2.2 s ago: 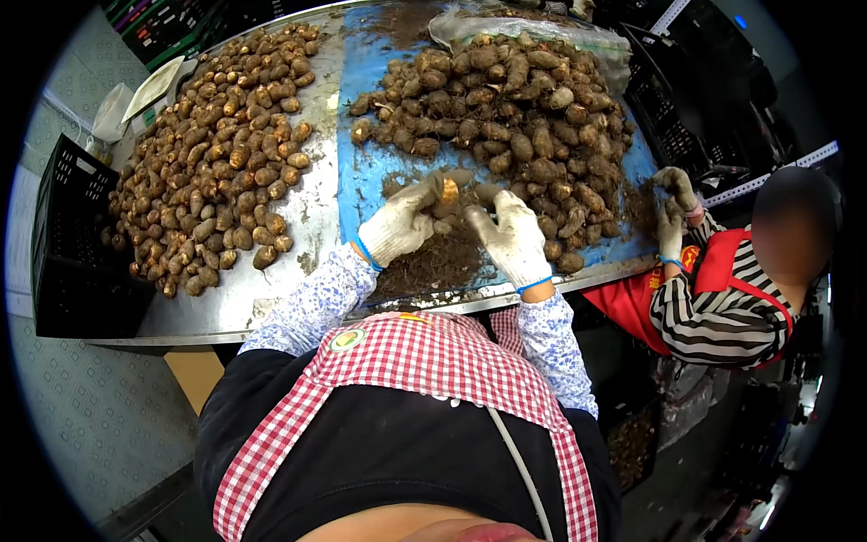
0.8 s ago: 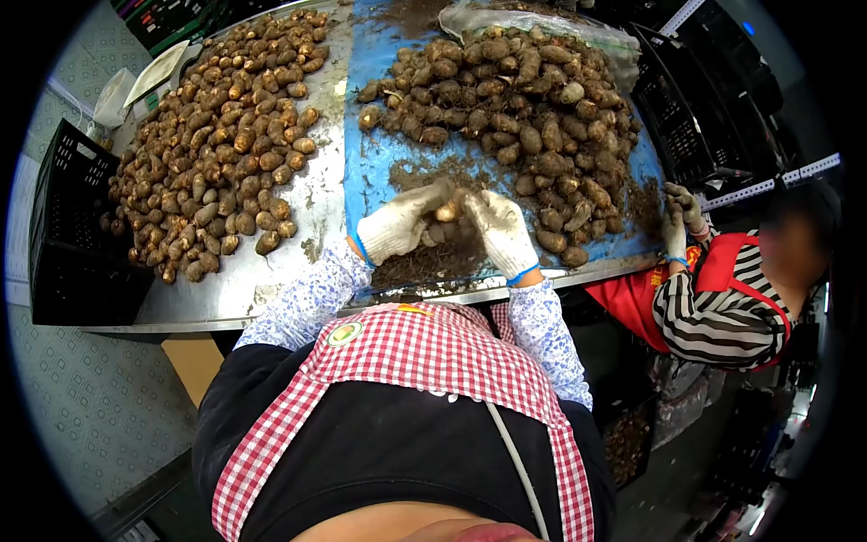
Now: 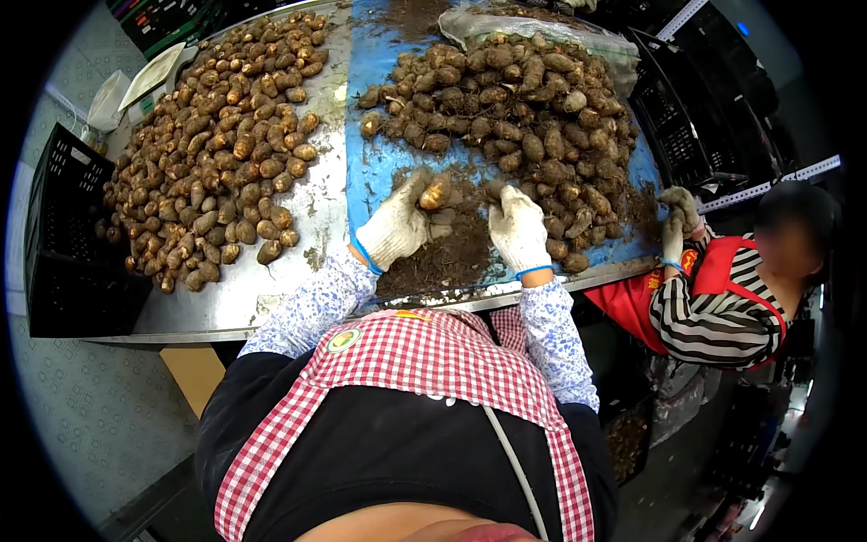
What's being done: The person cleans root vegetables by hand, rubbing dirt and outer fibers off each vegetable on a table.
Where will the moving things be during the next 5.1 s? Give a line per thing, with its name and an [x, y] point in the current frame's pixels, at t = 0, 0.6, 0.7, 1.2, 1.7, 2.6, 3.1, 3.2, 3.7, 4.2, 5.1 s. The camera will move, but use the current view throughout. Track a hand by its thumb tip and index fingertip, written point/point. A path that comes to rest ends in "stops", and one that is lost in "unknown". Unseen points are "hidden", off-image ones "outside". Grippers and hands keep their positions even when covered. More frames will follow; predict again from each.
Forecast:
small brown taro with orange patch: [435, 192] [418, 201] [417, 202] [444, 219] [321, 109] hidden hidden hidden hidden hidden hidden
round hairy taro with orange tip: hidden hidden hidden hidden hidden [478, 193] [466, 188] [471, 194] [471, 193] [469, 200] [457, 186]
left hand: [416, 171]/[446, 180] [413, 177]/[426, 207] [411, 170]/[424, 201] [426, 189]/[453, 204] [313, 100]/[326, 95] [460, 183]/[482, 188] [445, 177]/[465, 181] [449, 179]/[466, 182] [444, 181]/[459, 174] [464, 199]/[464, 184] [433, 187]/[443, 166]
right hand: [489, 199]/[498, 196] [491, 213]/[498, 212] [492, 206]/[500, 195] [481, 195]/[486, 192] [544, 182]/[561, 159] [485, 217]/[489, 188] [507, 220]/[507, 212] [503, 210]/[507, 192] [491, 205]/[498, 191] [487, 172]/[499, 164] [476, 212]/[481, 208]

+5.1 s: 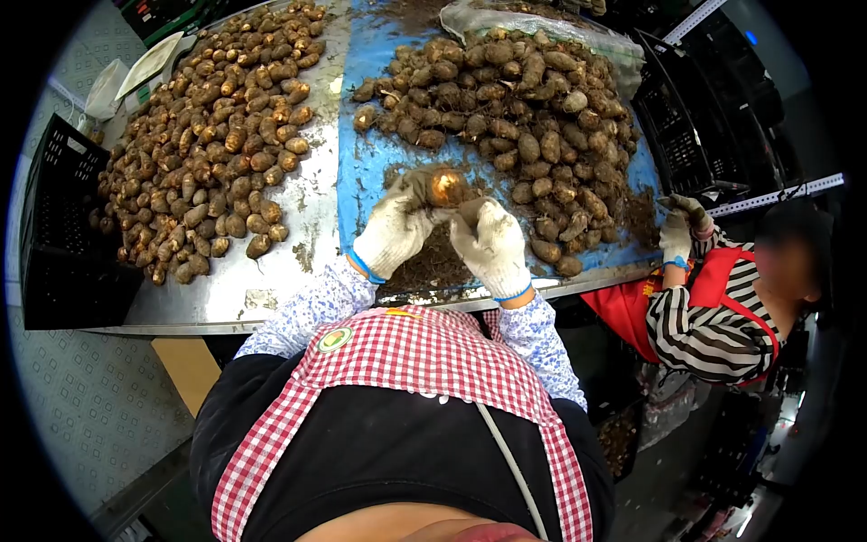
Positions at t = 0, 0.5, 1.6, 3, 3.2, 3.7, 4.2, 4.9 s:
round hairy taro with orange tip: [446, 187] [440, 192] [441, 191] [429, 187] [436, 189] [443, 198] [444, 205] [436, 202]
left hand: [421, 188]/[433, 166] [440, 195]/[447, 175] [414, 178]/[430, 160] [407, 187]/[429, 181] [408, 187]/[428, 184] [417, 188]/[431, 180] [420, 186]/[434, 177] [411, 185]/[431, 182]
right hand: [465, 215]/[470, 211] [467, 201]/[470, 184] [474, 202]/[483, 180] [470, 213]/[475, 210] [486, 200]/[487, 189] [474, 211]/[477, 203] [466, 208]/[473, 203] [469, 203]/[463, 185]

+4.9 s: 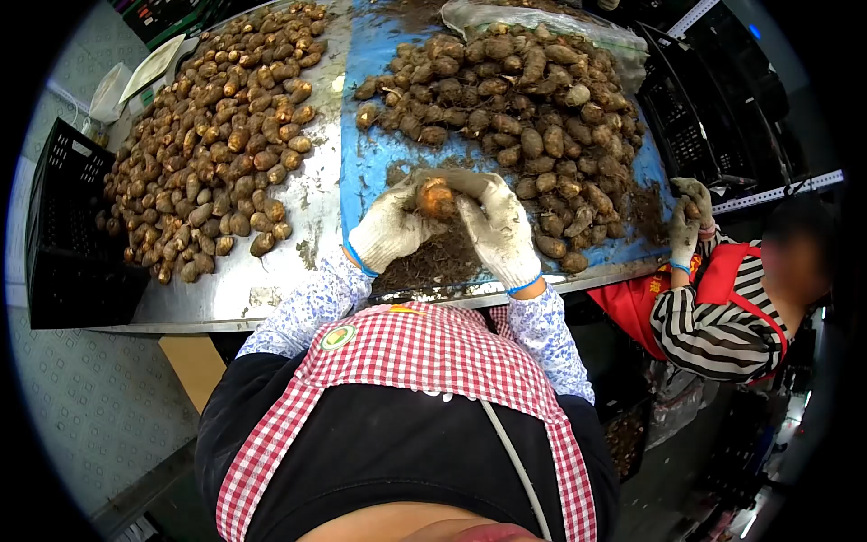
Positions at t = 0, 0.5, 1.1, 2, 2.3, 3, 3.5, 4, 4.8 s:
round hairy taro with orange tip: [436, 198] [451, 180] [460, 194] [484, 216] [501, 202] [510, 224] [507, 210] [506, 211] [499, 222]
left hand: [411, 181]/[432, 178] [423, 176]/[435, 167] [438, 175]/[445, 171] [469, 199]/[470, 195] [470, 189]/[476, 181] [469, 192]/[465, 190] [487, 214]/[480, 208] [494, 229]/[496, 202] [488, 235]/[479, 219]
right hand: [469, 198]/[462, 179] [456, 202]/[464, 204] [477, 215]/[488, 190] [482, 221]/[500, 196] [493, 219]/[521, 188] [509, 225]/[526, 203] [504, 222]/[518, 200] [503, 233]/[522, 206] [495, 231]/[513, 209]

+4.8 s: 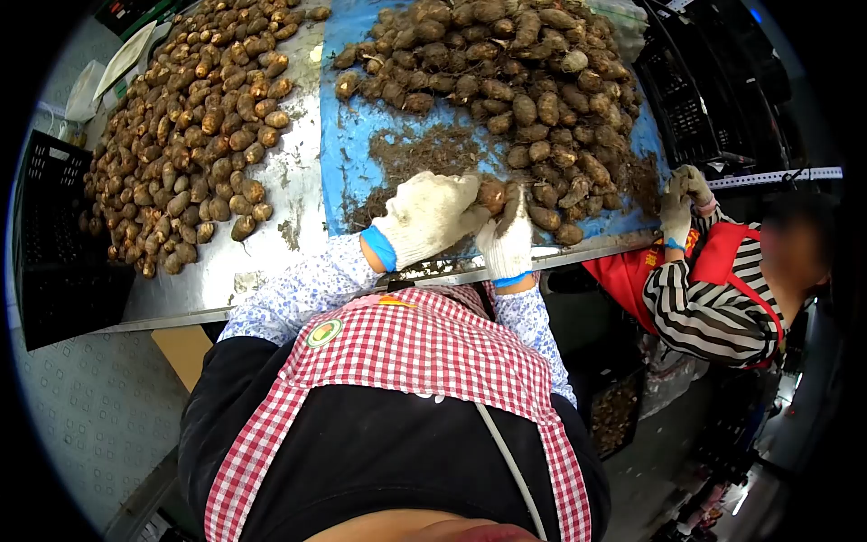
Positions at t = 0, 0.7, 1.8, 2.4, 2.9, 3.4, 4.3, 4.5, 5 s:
round hairy taro with orange tip: [490, 195] [482, 202] [454, 186] [431, 190] [276, 116] hidden hidden hidden hidden
oblong orange-brown taro: hidden hidden hidden hidden hidden hidden [549, 153] [539, 141] [459, 179]
left hand: [478, 211]/[469, 194] [472, 200]/[465, 192] [434, 183]/[452, 166] [412, 181]/[435, 166] [248, 116]/[266, 98] [250, 124]/[268, 105] [371, 136]/[390, 136] [434, 145]/[451, 149] [445, 158]/[466, 172]
right hand: [486, 204]/[505, 180] [503, 195]/[484, 186] [472, 191]/[487, 178] [471, 185]/[481, 182] [442, 202]/[443, 186] [582, 181]/[572, 161] [544, 173]/[556, 156] [531, 157]/[547, 145] [497, 196]/[506, 179]

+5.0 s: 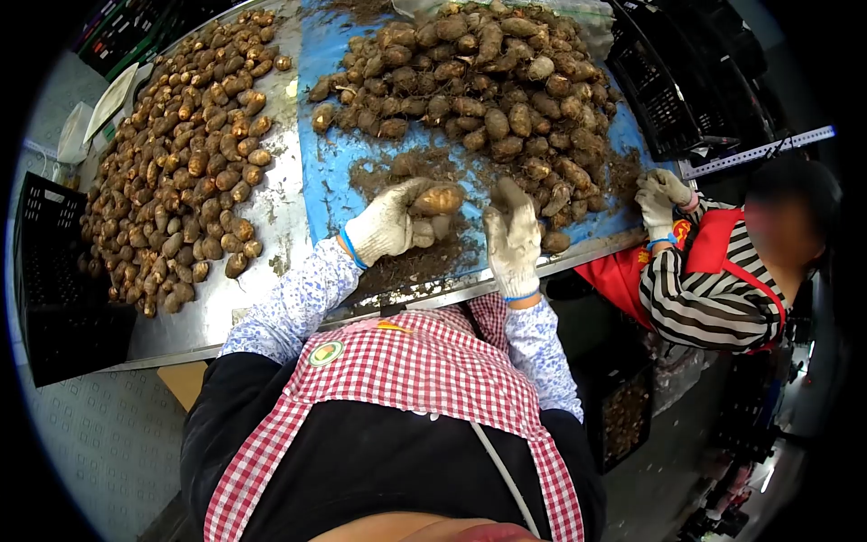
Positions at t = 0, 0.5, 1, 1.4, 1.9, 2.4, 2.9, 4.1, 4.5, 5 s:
oblong orange-brown taro: [438, 201] [433, 193] [428, 185] [435, 172] [431, 187] [421, 190] [431, 200] hidden [277, 203] [277, 203]
oval brown taro: hidden hidden hidden hidden hidden hidden hidden [404, 155] [433, 170] [437, 183]
left hand: [422, 181]/[444, 192] [434, 184]/[434, 162] [420, 158]/[430, 175] [410, 150]/[432, 165] [407, 166]/[427, 177] [406, 171]/[429, 188] [415, 181]/[434, 197] [361, 151]/[359, 139] [424, 172]/[436, 173] [425, 178]/[439, 188]
right hand: [475, 213]/[482, 195] [454, 173]/[458, 175] [437, 178]/[451, 169] [461, 174]/[449, 172] [424, 205]/[433, 207] [437, 199]/[449, 199] [451, 212]/[442, 169] [406, 170]/[408, 144] [434, 176]/[426, 168] [436, 189]/[440, 180]

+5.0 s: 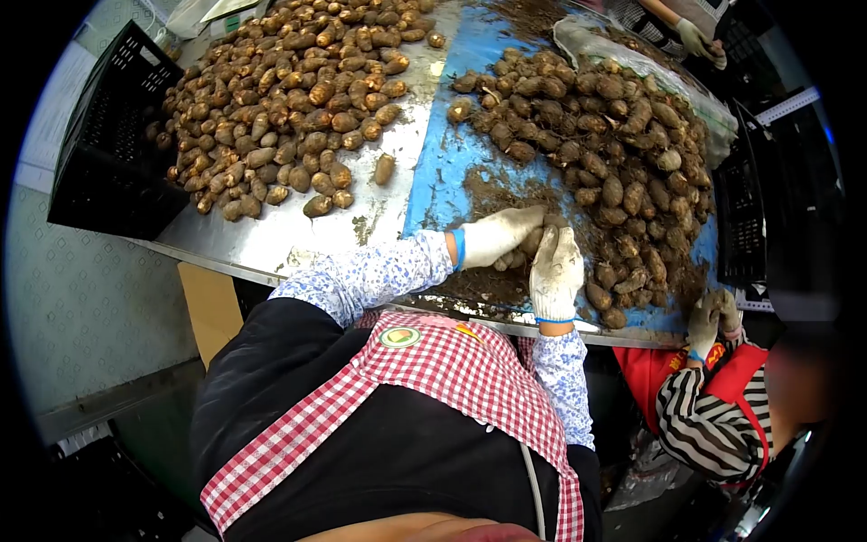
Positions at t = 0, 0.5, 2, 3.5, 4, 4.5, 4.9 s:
oval brown taro: [553, 224] [546, 204] [523, 205] [525, 202] [519, 211] [332, 23] hidden
left hand: [546, 215]/[550, 228] [539, 180]/[556, 192] [505, 194]/[527, 184] [514, 199]/[533, 179] [506, 193]/[525, 190] [353, 54]/[370, 41] [548, 171]/[557, 169]
right hand: [552, 229]/[556, 222] [568, 220]/[564, 210] [551, 237]/[556, 234] [528, 218]/[534, 233] [528, 227]/[532, 234] [625, 195]/[646, 204] [591, 210]/[604, 194]

